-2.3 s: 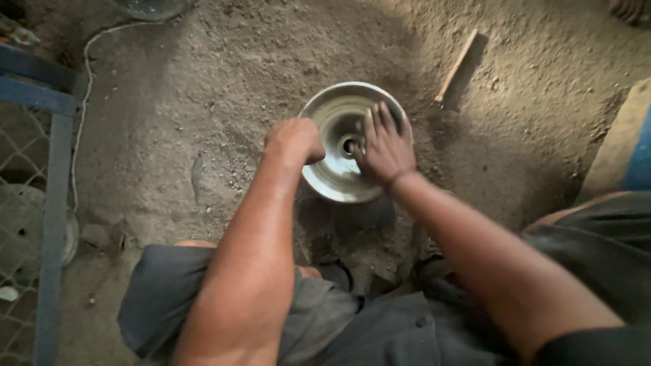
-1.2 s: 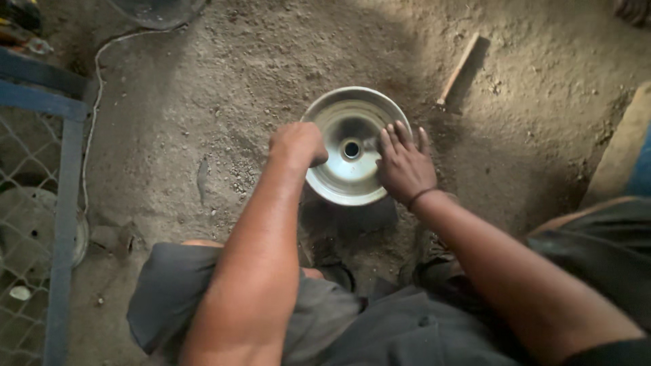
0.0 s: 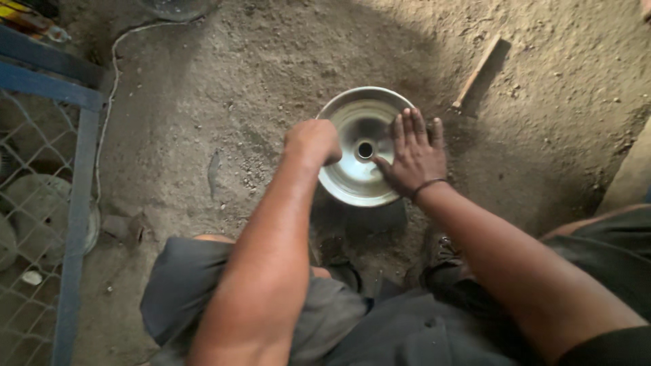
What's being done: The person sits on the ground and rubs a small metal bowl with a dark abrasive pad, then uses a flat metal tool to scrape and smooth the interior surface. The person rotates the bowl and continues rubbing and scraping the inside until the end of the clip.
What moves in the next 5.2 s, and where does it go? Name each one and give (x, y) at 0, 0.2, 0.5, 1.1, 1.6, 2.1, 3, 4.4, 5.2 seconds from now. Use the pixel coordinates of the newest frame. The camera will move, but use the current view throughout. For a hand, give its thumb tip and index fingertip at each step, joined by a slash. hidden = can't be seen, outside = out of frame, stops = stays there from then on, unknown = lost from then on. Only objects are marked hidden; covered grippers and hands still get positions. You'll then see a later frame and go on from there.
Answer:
round steel bowl with center hole: (368, 146) (377, 141) (372, 142) (379, 143) (380, 142) (386, 138) (389, 135) (392, 134) (387, 133)
dark abrasive pad: hidden hidden hidden hidden hidden (395, 100) (406, 98) (441, 116) (435, 156)
left hand: (325, 153)/(326, 147) (331, 148)/(330, 143) (330, 149)/(329, 141) (334, 148)/(334, 144) (337, 147)/(336, 141) (346, 146)/(344, 138) (347, 141)/(348, 137) (355, 141)/(353, 136) (348, 139)/(347, 135)
right hand: (373, 156)/(399, 111) (363, 140)/(383, 93) (377, 155)/(403, 110) (382, 144)/(397, 101) (376, 132)/(395, 86) (376, 131)/(398, 87) (392, 128)/(403, 88) (415, 146)/(435, 110) (428, 180)/(427, 155)

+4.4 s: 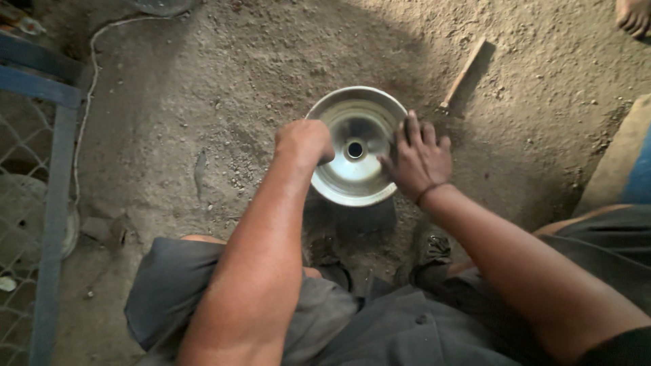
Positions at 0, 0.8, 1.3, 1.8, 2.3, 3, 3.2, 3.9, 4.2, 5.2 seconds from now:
round steel bowl with center hole: (357, 145) (352, 144) (341, 147) (335, 145) (339, 147) (334, 148) (335, 146) (340, 147) (342, 149) (343, 151)
dark abrasive pad: (405, 128) (400, 169) (396, 134) (392, 129) (331, 198) (341, 198) (370, 180) (300, 194) (289, 191) (312, 210)
left hand: (319, 153)/(318, 147) (312, 150)/(311, 146) (299, 156)/(299, 150) (296, 153)/(296, 146) (302, 155)/(295, 149) (302, 154)/(289, 144) (304, 151)/(290, 141) (312, 148)/(292, 139) (316, 139)/(289, 137) (315, 124)/(284, 133)
right hand: (380, 158)/(399, 122) (393, 193)/(392, 168) (399, 154)/(387, 135) (395, 151)/(384, 142) (335, 209)/(331, 208) (344, 203)/(339, 202) (374, 196)/(367, 191) (312, 219)/(300, 194) (309, 214)/(292, 183) (336, 252)/(315, 205)

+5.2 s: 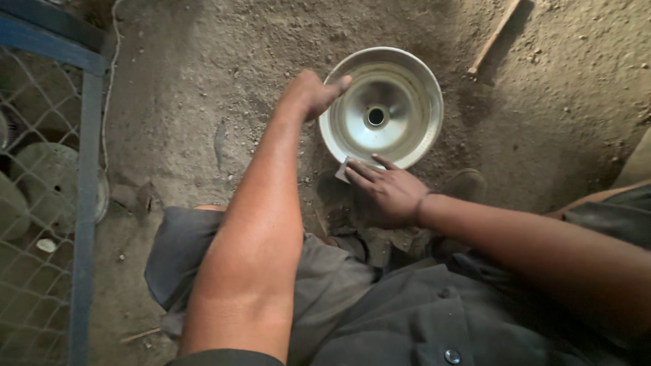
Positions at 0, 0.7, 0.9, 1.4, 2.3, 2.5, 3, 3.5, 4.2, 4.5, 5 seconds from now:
dark abrasive pad: (347, 171) (326, 144) (325, 141) (323, 144) (321, 148) (323, 146) (320, 141) hidden hidden hidden hidden
left hand: (352, 80)/(319, 92) (351, 73)/(318, 90) (349, 75)/(323, 95) (352, 73)/(319, 86) (346, 68)/(314, 86) (347, 70)/(322, 90) (349, 73)/(316, 88) (351, 75)/(321, 87) (354, 80)/(318, 88) (352, 73)/(321, 87) (340, 53)/(310, 81)
right hand: (371, 214)/(350, 166) (338, 176)/(317, 132) (345, 176)/(320, 134) (334, 157)/(318, 119) (334, 199)/(319, 141) (345, 200)/(326, 145) (321, 171)/(315, 124) (348, 170)/(331, 150) (330, 165)/(315, 133) (403, 203)/(366, 171) (324, 177)/(320, 124)

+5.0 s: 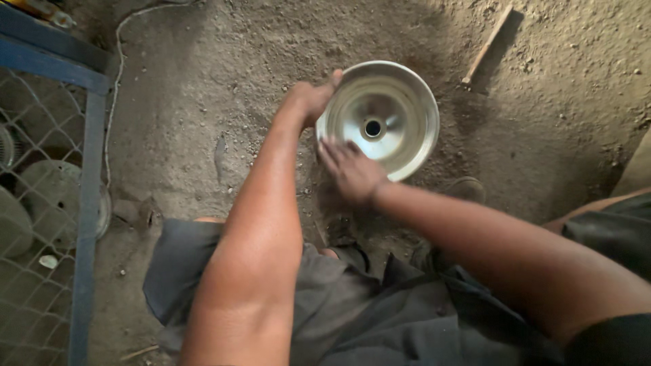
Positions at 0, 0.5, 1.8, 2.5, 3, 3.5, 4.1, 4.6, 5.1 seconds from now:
dark abrasive pad: hidden (324, 123) (326, 108) (330, 113) (401, 82) (343, 96) hidden hidden (372, 87)
left hand: (341, 71)/(312, 97) (321, 69)/(310, 99) (302, 61)/(301, 83) (303, 59)/(299, 82) (335, 78)/(327, 96) (337, 88)/(322, 109) (341, 92)/(317, 105) (344, 92)/(317, 103) (341, 93)/(312, 99)
right hand: (327, 191)/(323, 139) (312, 189)/(320, 126) (311, 164)/(324, 100) (304, 166)/(321, 114) (359, 119)/(391, 78) (341, 148)/(345, 101) (371, 108)/(363, 85) (362, 111)/(353, 90) (381, 79)/(380, 61)

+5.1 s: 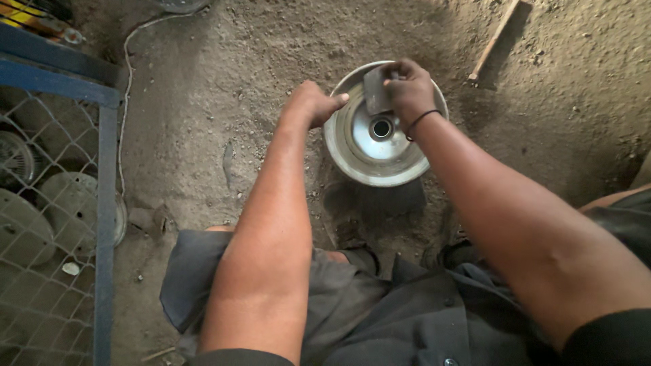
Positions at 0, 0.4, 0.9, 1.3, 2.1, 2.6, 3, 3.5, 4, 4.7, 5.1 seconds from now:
dark abrasive pad: (377, 91) (389, 81) (386, 67) (376, 87) hidden hidden hidden hidden hidden hidden (344, 121)
left hand: (347, 100)/(318, 106) (347, 98)/(320, 104) (349, 96)/(324, 100) (348, 97)/(320, 100) (347, 88)/(325, 99) (346, 65)/(321, 98) (348, 66)/(323, 103) (349, 68)/(324, 107) stops
right hand: (386, 84)/(385, 65) (389, 97)/(381, 72) (402, 66)/(407, 73) (387, 99)/(383, 89) (364, 101)/(366, 93) (373, 97)/(380, 92) (361, 108)/(364, 100) (371, 104)/(377, 100) (358, 158)/(362, 149) (366, 148)/(362, 136) (357, 140)/(349, 129)

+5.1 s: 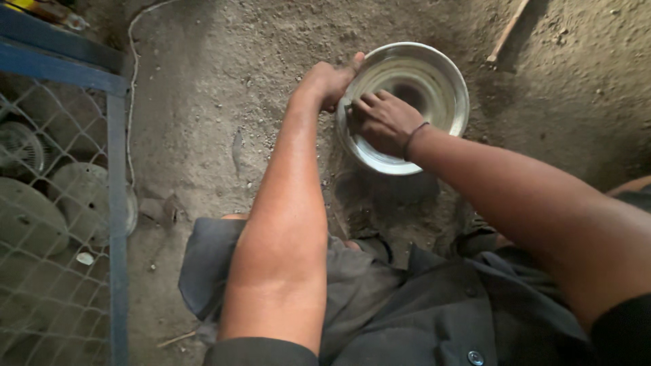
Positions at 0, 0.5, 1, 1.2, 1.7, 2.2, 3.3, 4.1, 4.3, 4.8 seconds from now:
left hand: (362, 55)/(338, 98) (366, 53)/(341, 92) (365, 54)/(343, 94) (362, 56)/(337, 94) (370, 59)/(346, 95) (374, 60)/(343, 91) (369, 65)/(338, 95) (376, 60)/(343, 93) stops
right hand: (367, 133)/(358, 122) (366, 125)/(362, 117) (367, 135)/(365, 130) (370, 88)/(368, 79) (373, 157)/(361, 149) (374, 124)/(376, 116) (366, 125)/(371, 121) (373, 138)/(377, 135) (368, 124)/(372, 120) (395, 92)/(396, 82)

